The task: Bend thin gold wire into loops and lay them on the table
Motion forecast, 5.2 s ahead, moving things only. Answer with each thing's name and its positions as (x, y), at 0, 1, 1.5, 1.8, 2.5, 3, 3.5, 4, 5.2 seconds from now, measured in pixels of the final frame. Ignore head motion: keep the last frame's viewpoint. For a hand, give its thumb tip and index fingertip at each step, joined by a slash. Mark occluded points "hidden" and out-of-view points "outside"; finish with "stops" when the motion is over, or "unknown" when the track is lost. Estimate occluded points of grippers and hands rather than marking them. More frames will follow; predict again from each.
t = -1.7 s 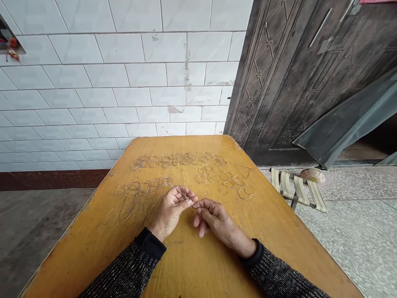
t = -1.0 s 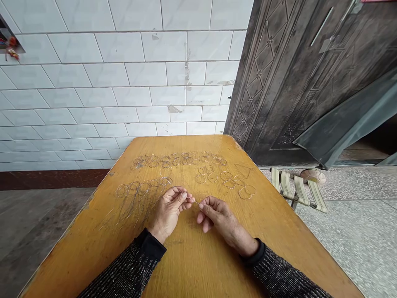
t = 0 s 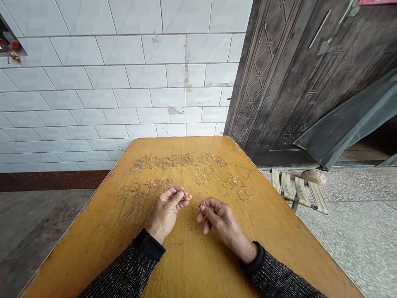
thin gold wire: (195, 205) (195, 207) (206, 225) (208, 223) (206, 212) (202, 213) (200, 206) (200, 211) (204, 219)
left hand: (184, 193)/(183, 191) (185, 194)/(183, 192) (207, 220)/(209, 223) (207, 221)/(210, 225) (196, 200)/(194, 192) (196, 198)/(196, 191) (180, 188)/(188, 189) (191, 198)/(192, 199) (189, 203)/(194, 206)
right hand: (199, 204)/(200, 212) (197, 211)/(200, 221) (204, 201)/(205, 218) (202, 203)/(207, 214) (204, 206)/(206, 213) (201, 211)/(204, 218) (202, 208)/(203, 213) (197, 207)/(200, 213) (197, 214)/(204, 217)

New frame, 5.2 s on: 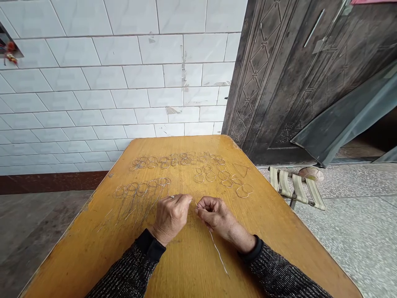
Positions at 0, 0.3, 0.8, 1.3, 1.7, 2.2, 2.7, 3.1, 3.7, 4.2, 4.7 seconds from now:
thin gold wire: (202, 217) (204, 216) (205, 214) (207, 213) (206, 214) (203, 210) (202, 209) (203, 208) (203, 206) (203, 213) (203, 213)
left hand: (188, 202)/(192, 204) (189, 199)/(192, 198) (187, 196)/(184, 208) (189, 199)/(190, 201) (191, 200)/(190, 198) (186, 194)/(187, 192) (188, 194)/(189, 193) (190, 196)/(191, 195) (191, 197)/(191, 188) (193, 204)/(197, 202) (188, 197)/(191, 198)
right hand: (195, 211)/(202, 215) (195, 206)/(202, 213) (197, 202)/(203, 209) (199, 200)/(205, 209) (199, 201)/(205, 209) (201, 198)/(200, 204) (200, 201)/(202, 205) (201, 200)/(202, 204) (199, 200)/(202, 207) (195, 207)/(203, 215) (196, 209)/(201, 215)

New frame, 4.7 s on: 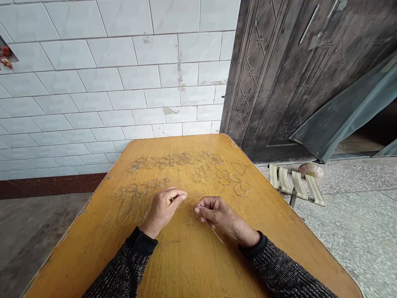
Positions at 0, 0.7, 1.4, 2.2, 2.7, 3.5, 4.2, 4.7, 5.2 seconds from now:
thin gold wire: (200, 213) (196, 205) (165, 190) stops
thin gold wire: hidden hidden hidden hidden (205, 183) (199, 188) (196, 193) (197, 199) (199, 202)
thin gold wire loop: hidden hidden hidden hidden hidden (202, 186) (199, 192) stops
left hand: (185, 197)/(189, 198) (174, 197)/(181, 196) (210, 251)/(211, 254) (208, 240)/(207, 247) (205, 237)/(207, 241) (189, 202)/(188, 198) (183, 196)/(188, 199) (180, 194)/(185, 197) unknown
right hand: (194, 209)/(199, 215) (197, 203)/(198, 211) (172, 195)/(175, 202) (199, 183)/(197, 185) (207, 182)/(206, 185) (212, 184)/(213, 190) (203, 190)/(204, 199) (204, 210)/(195, 215) (209, 215)/(204, 224)

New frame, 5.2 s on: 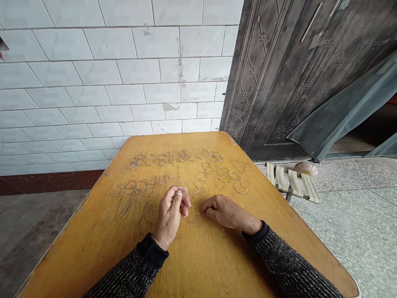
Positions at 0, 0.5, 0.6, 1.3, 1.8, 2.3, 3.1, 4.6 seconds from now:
thin gold wire: (200, 199) (200, 194) (199, 196) (196, 198) (197, 204) (198, 207) (200, 223) (178, 183)
thin gold wire loop: (201, 191) (202, 192) (204, 194) (204, 194) (206, 194) (204, 190) (207, 196) (202, 183)
right hand: (210, 211)/(204, 220) (207, 184)/(202, 191) (204, 187)/(204, 196) (207, 185)/(209, 194) (206, 185)/(209, 194) (207, 186)/(204, 189) (207, 191)/(196, 189) (210, 183)/(210, 187)

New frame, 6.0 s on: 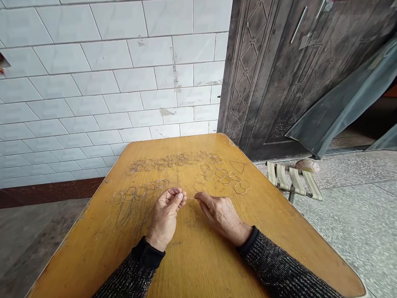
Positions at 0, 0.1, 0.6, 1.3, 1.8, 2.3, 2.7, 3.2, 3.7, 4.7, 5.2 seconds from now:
thin gold wire: (190, 198) (191, 200) (191, 199) (191, 201) (187, 199) (187, 198) (185, 196) (184, 193) (184, 191) (187, 196) (196, 207)
left hand: (184, 194)/(181, 193) (185, 195)/(183, 195) (188, 198)/(187, 197) (190, 198)/(189, 200) (180, 192)/(176, 192) (179, 191)/(175, 191) (173, 189)/(170, 190) (171, 187)/(166, 188) (167, 185)/(162, 186) (169, 188)/(166, 187) (186, 197)/(191, 198)
right hand: (201, 201)/(197, 200) (200, 201)/(198, 202) (199, 206)/(193, 202) (196, 204)/(197, 206) (198, 206)/(193, 205) (202, 208)/(192, 203) (203, 210)/(192, 201) (203, 206)/(193, 201) (205, 205)/(197, 200) (205, 205)/(201, 208) (194, 210)/(198, 219)

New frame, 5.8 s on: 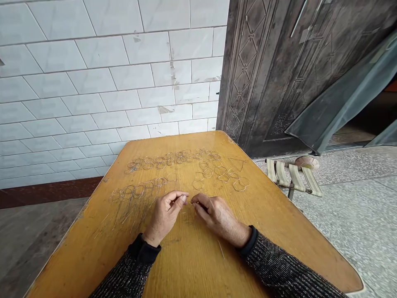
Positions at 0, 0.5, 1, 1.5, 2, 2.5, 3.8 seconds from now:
thin gold wire: (194, 209) (194, 210) (196, 211) (200, 213) (198, 213) (198, 220) (201, 213)
left hand: (186, 197)/(189, 197) (186, 201)/(189, 203) (187, 202)/(191, 202) (183, 203)/(188, 203) (181, 200)/(184, 200) (182, 199)/(183, 196) (179, 191)/(186, 194)

